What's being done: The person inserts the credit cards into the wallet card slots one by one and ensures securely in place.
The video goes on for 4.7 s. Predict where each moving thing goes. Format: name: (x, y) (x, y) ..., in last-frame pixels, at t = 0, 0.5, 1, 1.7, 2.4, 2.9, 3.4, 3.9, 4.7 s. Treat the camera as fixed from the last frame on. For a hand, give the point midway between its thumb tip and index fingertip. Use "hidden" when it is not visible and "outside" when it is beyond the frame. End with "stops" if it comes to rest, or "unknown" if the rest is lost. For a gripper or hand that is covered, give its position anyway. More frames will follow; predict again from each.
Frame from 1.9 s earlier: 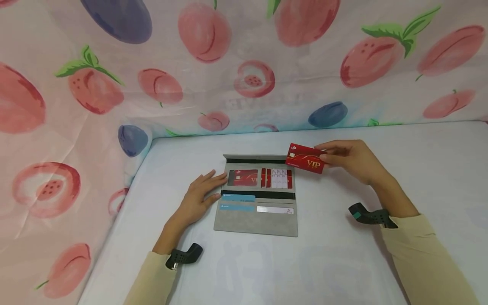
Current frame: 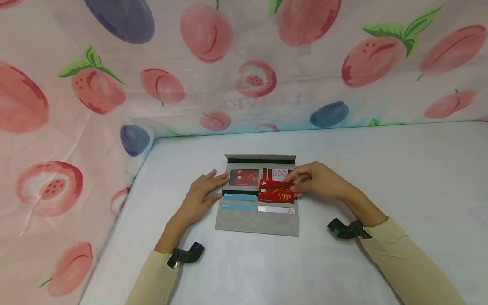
right hand: (288, 186) (289, 188) (289, 190) (288, 191) (288, 194) (287, 194) (288, 196) (287, 197) (286, 199)

